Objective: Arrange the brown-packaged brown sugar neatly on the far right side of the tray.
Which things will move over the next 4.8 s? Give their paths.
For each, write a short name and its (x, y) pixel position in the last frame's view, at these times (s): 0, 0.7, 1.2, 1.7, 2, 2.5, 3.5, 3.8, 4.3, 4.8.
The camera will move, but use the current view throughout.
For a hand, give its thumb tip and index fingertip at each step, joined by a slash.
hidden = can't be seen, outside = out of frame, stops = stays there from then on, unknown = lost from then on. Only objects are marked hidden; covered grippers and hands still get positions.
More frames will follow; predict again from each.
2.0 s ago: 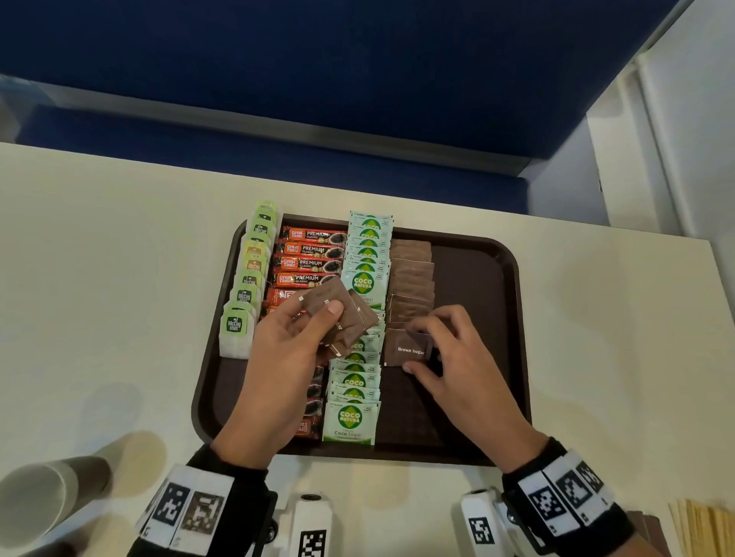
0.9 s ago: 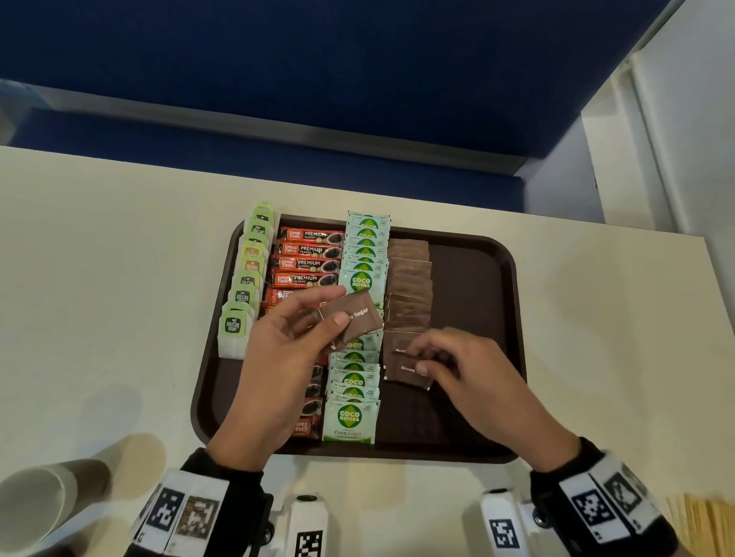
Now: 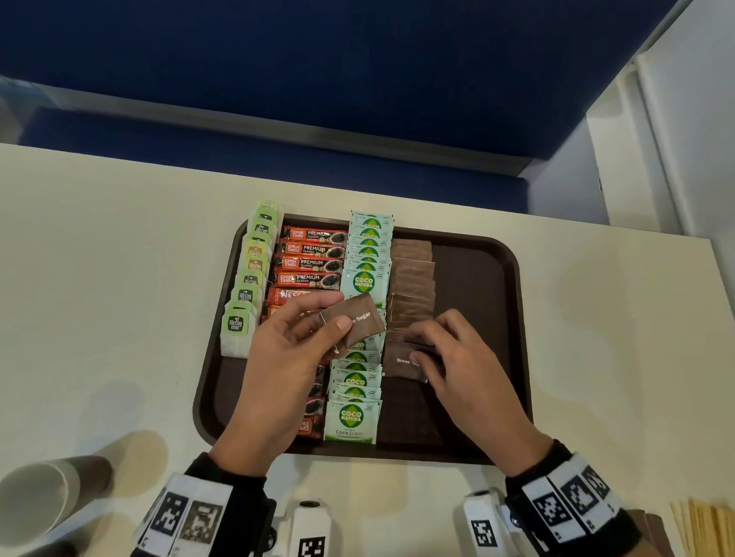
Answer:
brown sugar packet: (356, 319) (418, 365) (405, 381) (406, 381) (405, 381) (408, 383) (413, 386) stops
bunch of brown sugar packets: (651, 531) (651, 531) (651, 531) (651, 531) (651, 531) (651, 531) (641, 553) (635, 554) (571, 421) (402, 339)
left hand: (342, 324)/(339, 300) (367, 323)/(363, 296) (356, 324)/(355, 304) (357, 327)/(356, 307) (368, 330)/(368, 311) (461, 358)/(478, 346) (589, 513)/(601, 486) (596, 519)/(608, 524) (530, 346)/(557, 379) (383, 313)/(401, 291)
right hand: (413, 354)/(408, 333) (433, 364)/(434, 356) (415, 385)/(421, 373) (410, 387)/(424, 366) (398, 392)/(410, 374) (492, 440)/(506, 421) (595, 556)/(654, 546) (594, 549)/(629, 551) (550, 426)/(579, 405) (405, 341)/(425, 334)

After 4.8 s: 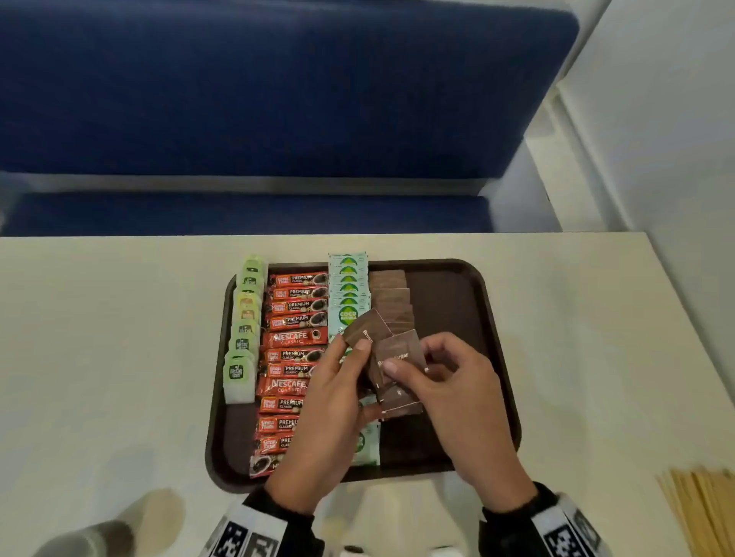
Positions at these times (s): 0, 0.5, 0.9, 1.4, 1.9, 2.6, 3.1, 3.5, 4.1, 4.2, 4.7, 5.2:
bunch of brown sugar packets: (385, 362) (363, 352) (381, 350) (387, 353) (383, 352) (362, 356) (330, 352) (329, 355) (325, 359) (324, 360) (342, 360) (336, 368)
brown sugar packet: (400, 354) (387, 340) (410, 344) (433, 353) (433, 352) (443, 347) (411, 412) (407, 408) stops
brown sugar packet: hidden hidden hidden hidden hidden hidden hidden hidden hidden hidden (363, 372) (415, 361)
left hand: (366, 342)/(379, 320) (368, 349)/(358, 318) (387, 353)/(378, 322) (398, 357)/(387, 324) (398, 360)/(389, 324) (372, 357)/(361, 327) (339, 353)/(323, 323) (340, 356)/(324, 325) (336, 361)/(321, 329) (335, 362)/(316, 329) (357, 365)/(337, 331) (340, 368)/(331, 337)
right hand: (388, 363)/(405, 354) (392, 346)/(388, 342) (416, 352)/(414, 345) (435, 358)/(434, 341) (438, 357)/(435, 341) (451, 352)/(450, 346) (416, 414)/(417, 409) (411, 410)/(413, 401) (408, 411)/(412, 394) (407, 411)/(412, 392) (412, 368)/(423, 356) (420, 366)/(413, 357)

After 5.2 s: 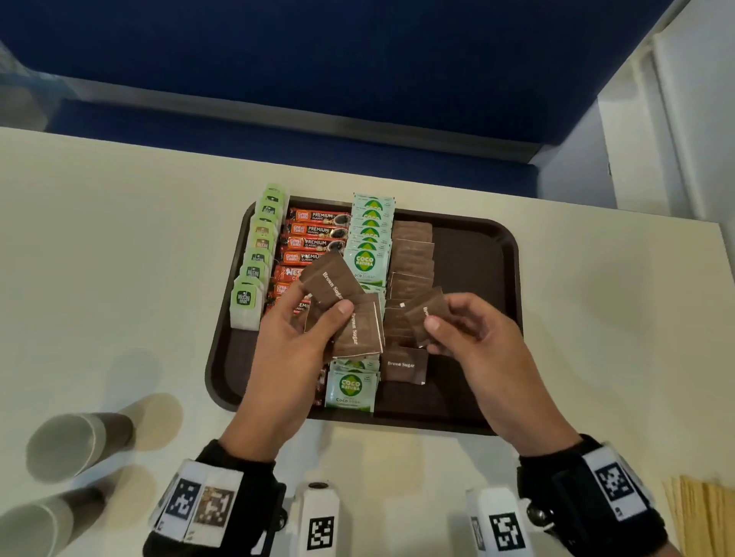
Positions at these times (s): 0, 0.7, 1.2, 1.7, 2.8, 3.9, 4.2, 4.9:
bunch of brown sugar packets: (342, 307) (326, 305) (322, 304) (347, 310) (329, 311) (324, 319) (337, 316) (328, 315)
brown sugar packet: (427, 316) (405, 374) (402, 373) (397, 379) hidden hidden hidden hidden
brown sugar packet: (359, 327) (344, 325) (339, 322) (365, 333) (405, 399) (399, 385) (393, 393) (393, 393)
brown sugar packet: hidden hidden hidden hidden (350, 332) (346, 340) (363, 340) (407, 368)
left hand: (347, 309)/(343, 276) (330, 305)/(325, 275) (324, 302)/(318, 274) (352, 311)/(347, 282) (333, 316)/(325, 289) (329, 325)/(321, 297) (346, 327)/(340, 298) (332, 320)/(333, 298)
right hand: (432, 322)/(426, 311) (409, 381)/(407, 363) (402, 380)/(404, 354) (389, 331)/(397, 337) (403, 397)/(389, 367) (401, 375)/(405, 350) (366, 352)/(381, 334) (416, 372)/(414, 368)

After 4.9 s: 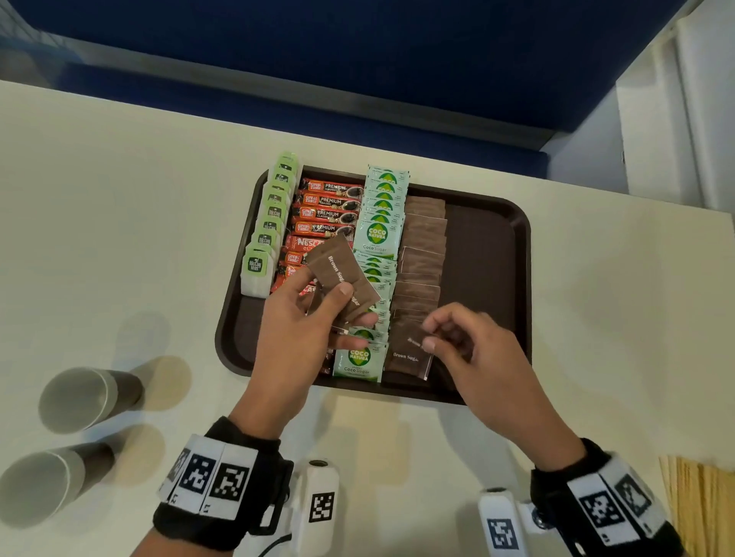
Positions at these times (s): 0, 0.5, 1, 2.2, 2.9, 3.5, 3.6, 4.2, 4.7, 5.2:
bunch of brown sugar packets: (341, 281) (338, 283) (332, 283) (356, 236) (355, 206) (356, 208) (357, 209) (374, 205) hidden hidden
brown sugar packet: (418, 338) (410, 367) stops
brown sugar packet: hidden hidden hidden (382, 221) (430, 168) (429, 176) (429, 176) (429, 146) stops
brown sugar packet: hidden hidden hidden hidden hidden hidden hidden (383, 191) (448, 162) (428, 193)
left hand: (346, 286)/(347, 265) (344, 288)/(343, 266) (337, 289)/(337, 267) (369, 236)/(365, 222) (368, 207)/(363, 191) (367, 207)/(362, 190) (367, 208)/(362, 192) (374, 210)/(377, 184) (362, 218)/(361, 200) (349, 221)/(354, 206)
right hand: (426, 343)/(425, 338) (413, 366)/(408, 359) (411, 364)/(409, 354) (391, 242)/(387, 219) (433, 175)/(431, 165) (430, 184)/(429, 174) (429, 183)/(428, 173) (421, 175)/(419, 172) (457, 164)/(454, 160) (434, 189)/(426, 183)

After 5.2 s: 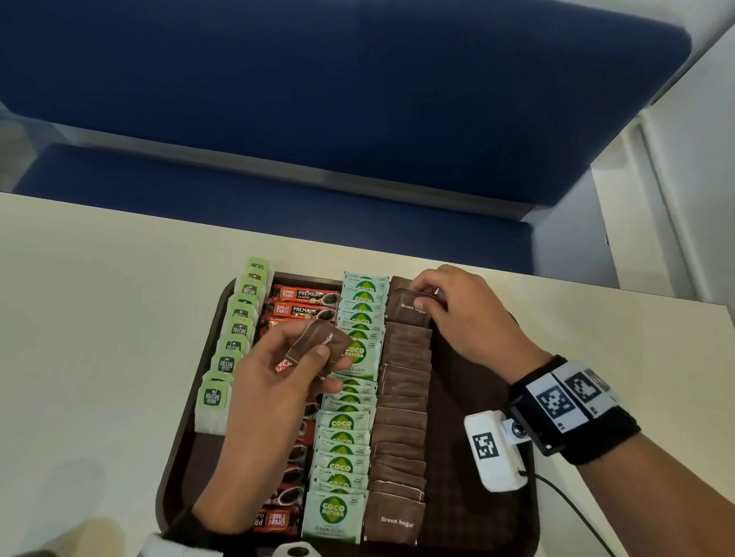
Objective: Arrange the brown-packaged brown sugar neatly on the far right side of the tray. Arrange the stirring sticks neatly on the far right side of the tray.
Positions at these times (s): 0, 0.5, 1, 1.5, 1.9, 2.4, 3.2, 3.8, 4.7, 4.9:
brown sugar packet: (320, 346) (325, 346) (365, 338) (384, 328) (446, 307) (414, 314) (408, 320) stops
left hand: (320, 350)/(326, 334) (327, 349)/(329, 332) (370, 345)/(359, 323) (362, 342)/(356, 324) (354, 360)/(360, 338) (341, 364)/(343, 342) (338, 360)/(342, 343) (476, 487)/(493, 476) outside outside
right hand: (416, 298)/(408, 291) (412, 298)/(410, 277) (386, 334)/(385, 329) (407, 336)/(403, 336) (462, 306)/(458, 298) (430, 316)/(429, 303) (436, 318)/(442, 303) outside outside outside

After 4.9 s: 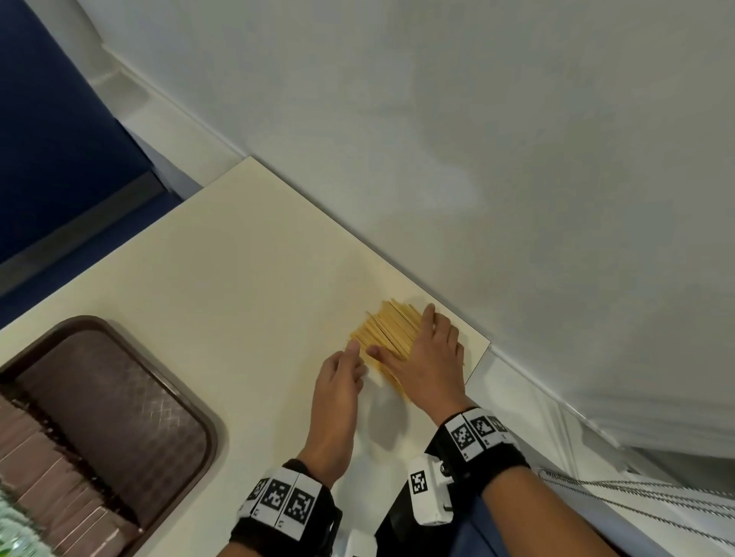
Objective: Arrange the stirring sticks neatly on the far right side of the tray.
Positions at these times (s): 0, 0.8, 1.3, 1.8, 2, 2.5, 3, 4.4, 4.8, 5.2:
bundle of wooden stirring sticks: (394, 338) (376, 349) (366, 357) (361, 366) (362, 355) (370, 348) (355, 367) (4, 500) outside outside
left hand: (350, 342)/(362, 353) (340, 344)/(355, 349) (332, 354)/(351, 361) (327, 356)/(348, 369) (321, 357)/(341, 365) (302, 364)/(327, 370) (298, 369)/(326, 376) outside outside outside/(35, 438)
right hand: (369, 344)/(436, 304) (379, 372)/(383, 347) (382, 371)/(381, 362) (377, 380)/(375, 366) (372, 384)/(378, 357) (363, 359)/(375, 347) (374, 401)/(373, 380) (44, 458)/(38, 476) outside outside

